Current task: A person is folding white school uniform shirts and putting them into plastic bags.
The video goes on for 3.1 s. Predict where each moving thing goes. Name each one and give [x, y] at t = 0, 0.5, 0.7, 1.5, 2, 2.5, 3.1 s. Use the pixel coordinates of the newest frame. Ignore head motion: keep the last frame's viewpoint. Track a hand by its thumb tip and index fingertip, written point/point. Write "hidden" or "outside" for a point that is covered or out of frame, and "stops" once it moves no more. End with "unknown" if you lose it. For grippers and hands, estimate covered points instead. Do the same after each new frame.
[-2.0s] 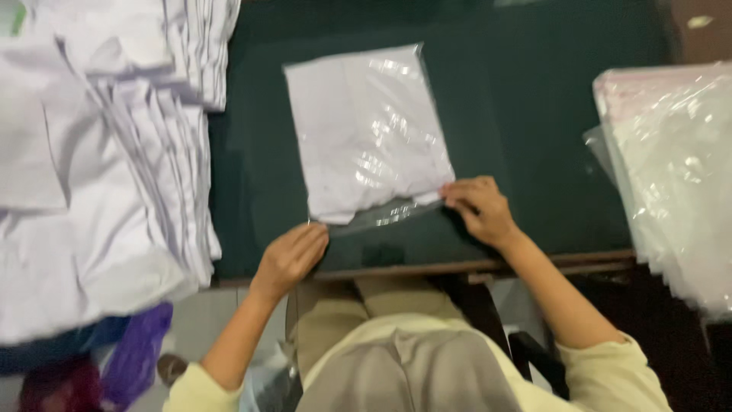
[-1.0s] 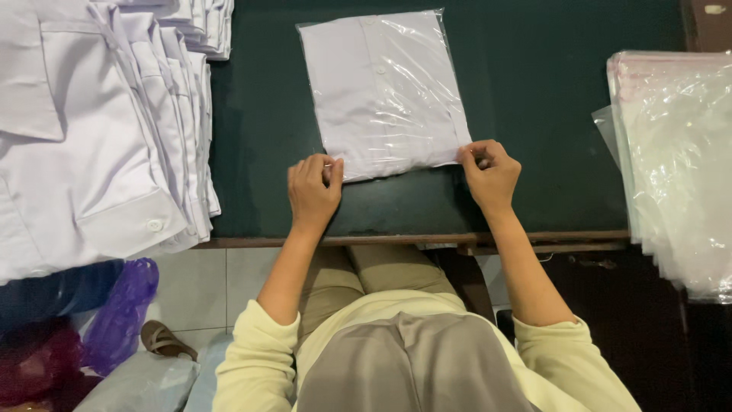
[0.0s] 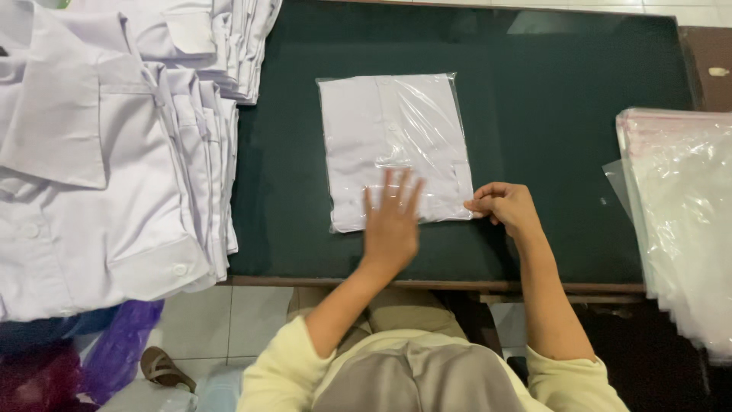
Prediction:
white shirt sealed in clear bag: [395, 152] [398, 147] [398, 147] [399, 144] [391, 151] [386, 224] [557, 46]
left hand: [413, 224]/[423, 187] [435, 207]/[437, 177] [433, 209]/[436, 178] [382, 206]/[384, 178] [379, 221]/[381, 193] [331, 298]/[344, 269] [317, 235]/[322, 219]
right hand: [471, 212]/[477, 204] [497, 186]/[498, 169] [416, 227]/[429, 187] [464, 199]/[488, 158] [402, 264]/[394, 212] [420, 288]/[393, 283] [642, 33]/[628, 21]

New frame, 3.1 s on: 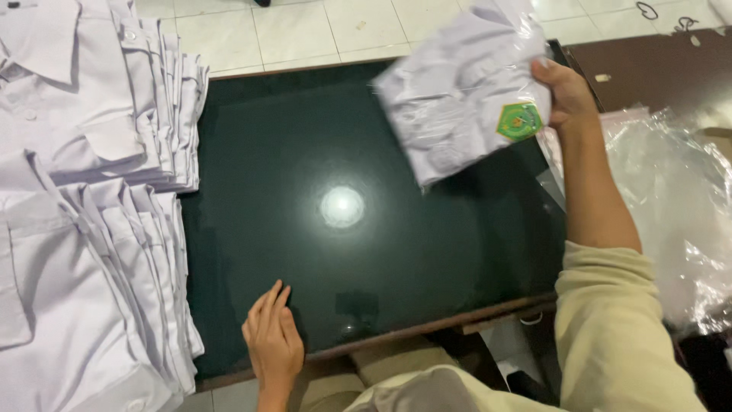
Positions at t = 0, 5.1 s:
left hand: [286, 315]/[289, 295] [163, 406]/[125, 379]
right hand: [530, 73]/[518, 63] [445, 173]/[446, 144]

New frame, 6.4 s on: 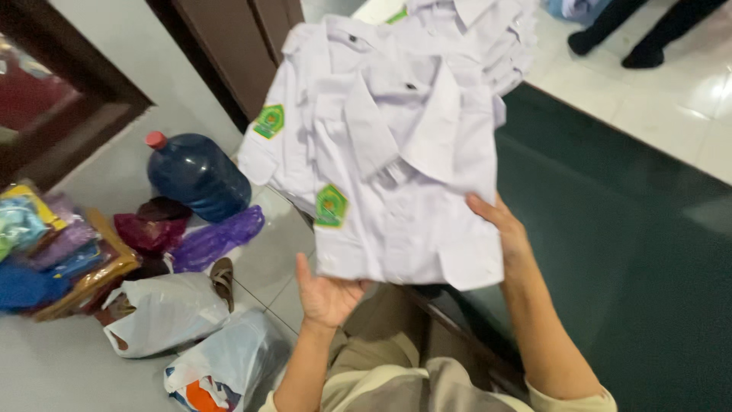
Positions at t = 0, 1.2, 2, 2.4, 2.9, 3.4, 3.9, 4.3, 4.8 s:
folded white uniform shirt: [406, 183] [500, 257] [560, 266] [560, 266] [560, 266] [560, 266] [560, 266] [546, 270] [590, 318]
clear plastic bag: hidden outside outside outside [684, 333] [493, 247] [486, 216] stops
left hand: [295, 257]/[353, 242] [437, 212]/[430, 223] [456, 243]/[455, 226] [490, 245]/[498, 230] [479, 245]/[471, 221] [445, 240]/[434, 211] [491, 356]/[506, 292] [479, 294]/[498, 277] [490, 276]/[488, 248]
right hand: [469, 204]/[471, 182] [564, 231]/[569, 241] outside outside [634, 296]/[634, 294] [558, 263]/[577, 241] [566, 282]/[564, 288] [612, 264]/[669, 285] [635, 304]/[646, 310]

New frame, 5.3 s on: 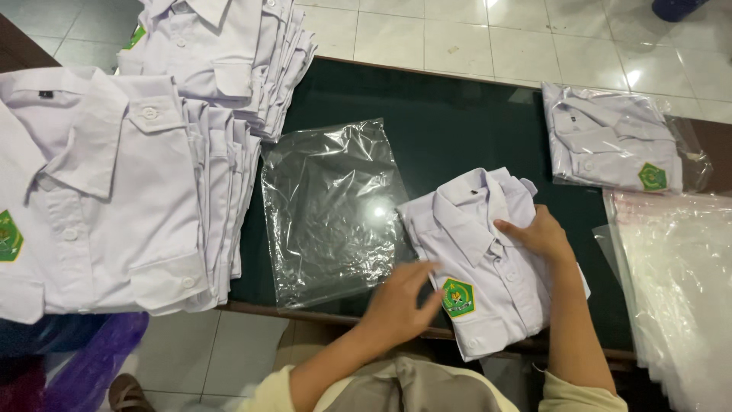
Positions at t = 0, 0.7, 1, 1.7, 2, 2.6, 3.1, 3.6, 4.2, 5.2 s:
folded white uniform shirt: [492, 261] [499, 276] [501, 277] [490, 273] [487, 275] [514, 275] [538, 275] [537, 274] [483, 329] [459, 286]
clear plastic bag: [332, 213] [332, 213] [332, 213] [332, 213] [332, 213] [342, 212] [352, 233] [366, 215] [384, 207] [386, 222]
left hand: [441, 300]/[441, 273] [476, 284]/[444, 261] [473, 264]/[435, 237] [472, 265]/[452, 252] [478, 264]/[458, 259] [376, 335]/[369, 278] [343, 327]/[363, 313] [364, 310]/[388, 286] [398, 256]/[410, 233] [463, 294]/[478, 264]
right hand: [497, 230]/[533, 221] [518, 259]/[548, 260] [513, 261]/[543, 265] [471, 298]/[512, 243] [446, 308]/[506, 245] [513, 281]/[518, 256] [540, 276]/[537, 263] [538, 277]/[538, 264] [502, 253]/[478, 253] [461, 308]/[465, 281]

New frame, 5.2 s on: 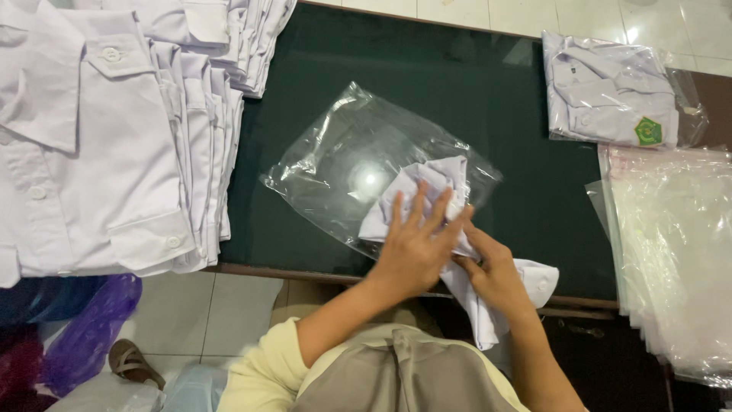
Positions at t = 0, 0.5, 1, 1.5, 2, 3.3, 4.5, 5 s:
folded white uniform shirt: [452, 240] [448, 220] [468, 233] [452, 209] [431, 223] [426, 222] [408, 202] [398, 187]
clear plastic bag: [377, 177] [446, 197] [476, 215] [460, 215] [436, 221] [426, 217] [411, 207] [399, 192]
left hand: [457, 247]/[473, 216] [503, 343]/[525, 325] [455, 251]/[425, 204] [392, 245]/[398, 227] [399, 254]/[400, 241] [391, 252]/[397, 248] [406, 277]/[384, 246] [408, 292]/[400, 265]
right hand: [453, 263]/[458, 236] [483, 246]/[457, 247] [472, 240]/[479, 222] [440, 226]/[456, 198] [448, 204]/[488, 170] [362, 232]/[348, 208] [406, 288]/[401, 240] [397, 253]/[405, 213]

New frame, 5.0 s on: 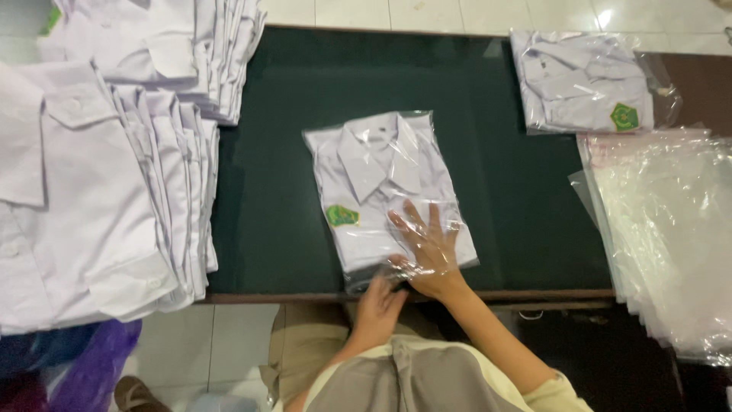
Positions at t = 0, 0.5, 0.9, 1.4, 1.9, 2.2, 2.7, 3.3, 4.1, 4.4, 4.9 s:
folded white uniform shirt: [387, 195] [387, 195] [389, 197] [386, 198] [406, 194] [399, 204] [395, 191] [396, 196] [416, 159] [375, 182] [375, 184]
clear plastic bag: [388, 200] [388, 203] [390, 202] [389, 201] [409, 196] [402, 207] [396, 194] [398, 203] [415, 157] [377, 187] [375, 189]
left hand: [406, 300]/[396, 273] [404, 288]/[397, 284] [409, 285]/[394, 287] [418, 281]/[409, 292] [405, 268]/[401, 222] [406, 303]/[383, 253] [393, 294]/[384, 265] [356, 291]/[338, 265] [250, 159]/[220, 132] [323, 267]/[317, 246] [391, 273]/[392, 262]
right hand: [391, 263]/[394, 221] [381, 265]/[377, 228] [385, 264]/[379, 227] [412, 288]/[406, 245] [462, 248]/[457, 237] [496, 237]/[496, 239] [496, 213]/[516, 204] [493, 224]/[495, 243] [590, 128]/[588, 172] [463, 225]/[470, 246] [429, 262]/[425, 253]

